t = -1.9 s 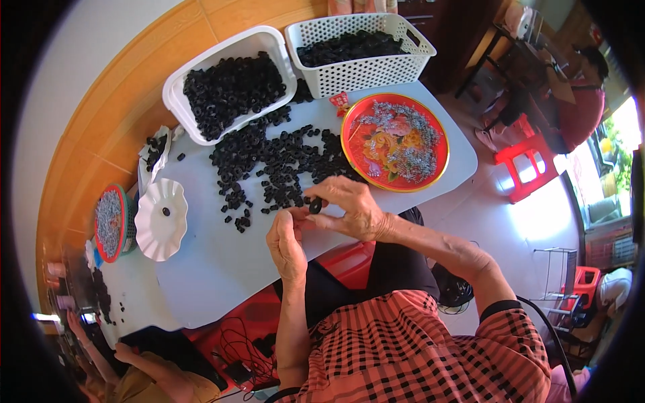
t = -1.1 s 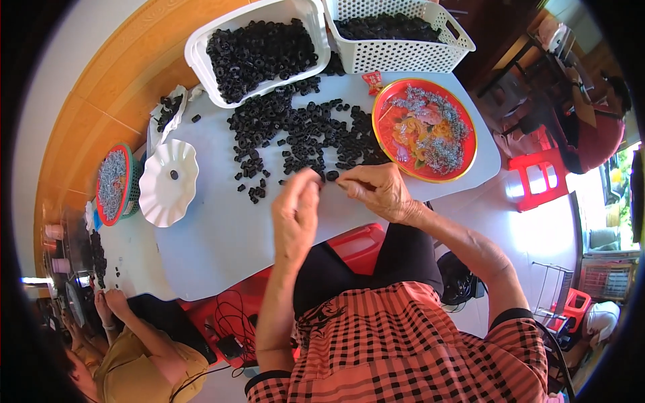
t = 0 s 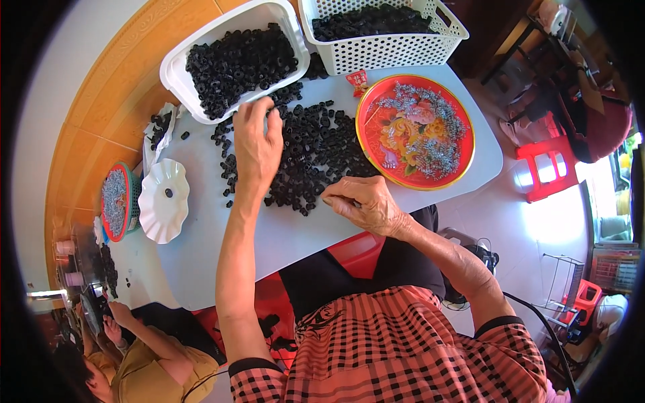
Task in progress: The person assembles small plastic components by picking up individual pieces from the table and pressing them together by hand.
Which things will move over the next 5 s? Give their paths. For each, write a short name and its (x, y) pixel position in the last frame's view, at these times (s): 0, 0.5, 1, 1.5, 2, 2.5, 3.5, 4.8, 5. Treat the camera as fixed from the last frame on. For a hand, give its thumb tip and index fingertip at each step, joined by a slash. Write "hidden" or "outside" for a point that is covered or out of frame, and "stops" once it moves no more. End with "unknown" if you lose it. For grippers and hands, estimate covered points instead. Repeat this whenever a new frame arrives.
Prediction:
left hand: (278, 113)/(271, 103) (281, 92)/(277, 92) (271, 73)/(271, 73) (296, 103)/(283, 111) (250, 165)/(248, 152) (239, 203)/(232, 188) (309, 208)/(315, 201) stops

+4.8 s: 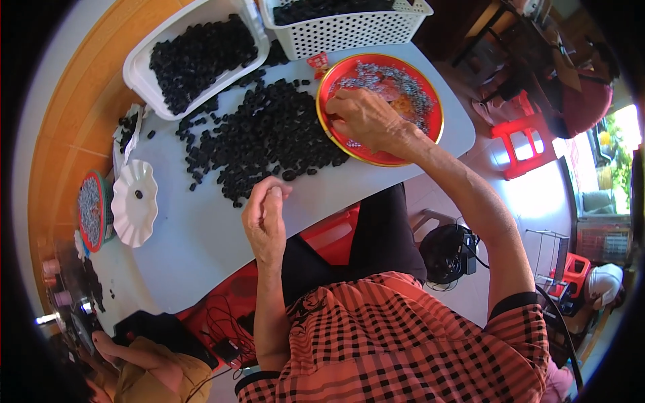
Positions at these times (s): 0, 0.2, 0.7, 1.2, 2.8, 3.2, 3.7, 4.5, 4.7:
black plastic wheel piece: hidden hidden hidden hidden (282, 181) (279, 196) (281, 205) (267, 199) (269, 197)
left hand: (275, 190)/(281, 183) (278, 189)/(284, 182) (248, 163)/(248, 152) (245, 140)/(250, 125) (275, 185)/(282, 175) (279, 203)/(282, 189) (284, 211)/(284, 198) (267, 205)/(271, 191) (268, 203)/(270, 190)
right hand: (339, 120)/(334, 111) (340, 116)/(338, 112) (341, 117)/(341, 111) (333, 113)/(335, 110) (293, 176)/(287, 173) (288, 177)/(285, 171) (261, 143)/(256, 139) (305, 189)/(301, 181) (305, 188)/(294, 179)

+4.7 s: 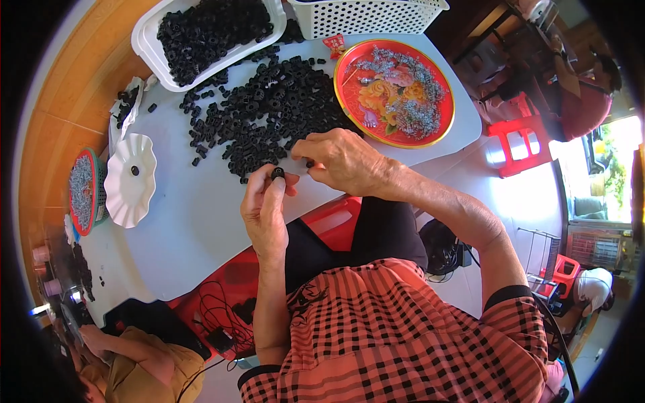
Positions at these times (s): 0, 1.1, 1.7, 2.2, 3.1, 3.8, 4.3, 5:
black plastic wheel piece: (278, 173) (282, 173) (286, 172) (288, 171) (288, 169) (284, 163) (289, 163) hidden
small black plastic insert: (310, 163) (288, 170) hidden hidden hidden hidden hidden hidden
left hand: (277, 180)/(279, 167) (280, 178)/(282, 165) (282, 174)/(290, 165) (290, 174)/(294, 164) (291, 170)/(295, 161) (275, 170)/(282, 156) (275, 166)/(290, 156) (286, 150)/(303, 149)
right hand: (315, 167)/(304, 157) (297, 171)/(284, 164) (298, 165)/(286, 161) (299, 165)/(290, 162) (302, 161)/(292, 159) (291, 180)/(275, 148) (293, 180)/(276, 146) (316, 91)/(311, 68)

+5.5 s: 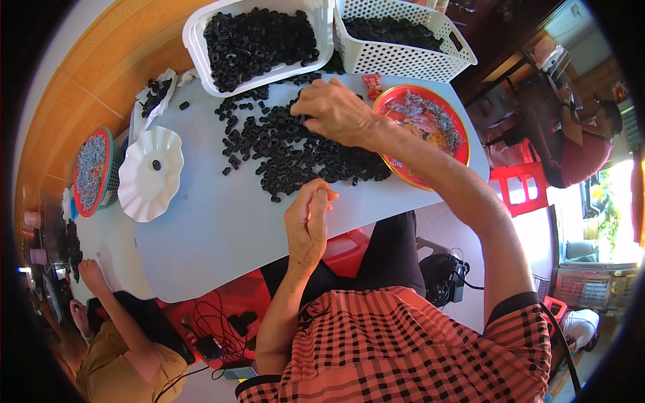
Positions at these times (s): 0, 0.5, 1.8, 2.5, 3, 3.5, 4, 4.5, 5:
black plastic wheel piece: hidden (304, 146) (355, 181) (354, 182) (355, 183) (355, 183) (357, 178) (342, 184) (295, 205)
left hand: (321, 191)/(328, 188) (306, 184)/(309, 174) (346, 180)/(358, 178) (346, 180)/(357, 178) (347, 182)/(358, 178) (346, 183)/(357, 179) (345, 182)/(353, 173) (335, 186)/(346, 179) (293, 209)/(301, 200)
right hand: (308, 121)/(300, 113) (315, 152)/(305, 141) (412, 122)/(406, 120) (398, 142)/(393, 137) (395, 137)/(389, 133) (393, 135)/(392, 132) (369, 174)/(361, 168) (351, 181)/(347, 174) (266, 158)/(257, 155)

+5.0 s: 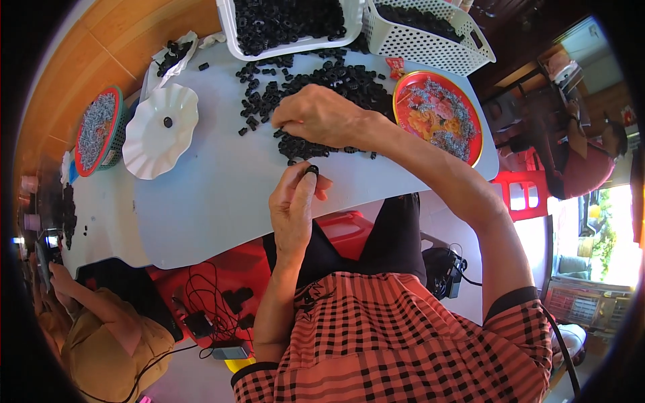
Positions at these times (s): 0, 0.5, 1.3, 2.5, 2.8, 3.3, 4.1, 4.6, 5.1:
black plastic wheel piece: (311, 171) (307, 165) (330, 147) (342, 155) (348, 159) (349, 164) (347, 158) (345, 156) (354, 157)
small black plastic insert: hidden (315, 131) (341, 147) (348, 153) hidden hidden hidden hidden hidden
left hand: (309, 176)/(317, 168) (303, 169)/(313, 160) (328, 150)/(331, 141) (340, 159)/(343, 151) (347, 162)/(352, 154) (351, 168)/(350, 160) (348, 161)/(351, 156) (344, 160)/(347, 152) (353, 160)/(358, 157)
right hand: (286, 123)/(277, 119) (319, 134)/(312, 127) (350, 155)/(348, 143) (356, 153)/(347, 148) (359, 157)/(347, 151) (362, 164)/(352, 158) (361, 157)/(351, 152) (362, 155)/(353, 147) (367, 155)/(360, 149)

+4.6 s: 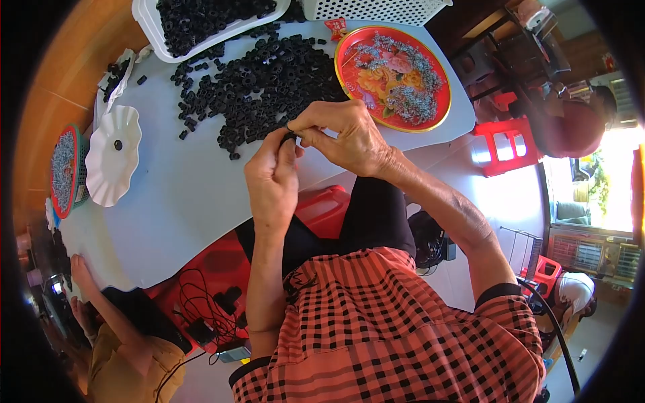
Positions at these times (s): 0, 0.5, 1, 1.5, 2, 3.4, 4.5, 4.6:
black plastic wheel piece: (289, 136) (299, 134) (308, 143) (315, 145) (305, 139) (314, 140) hidden hidden
left hand: (289, 140)/(293, 131) (299, 138)/(306, 133) (308, 146)/(316, 140) (315, 149)/(322, 143) (305, 140)/(310, 135) (304, 138)/(314, 142) (265, 147)/(284, 148) (268, 150)/(285, 149)
right hand: (307, 131)/(295, 124) (312, 130)/(303, 124) (325, 137)/(311, 132) (331, 143)/(317, 137) (321, 135)/(311, 130) (314, 156)/(313, 126) outside (284, 27)/(279, 11)

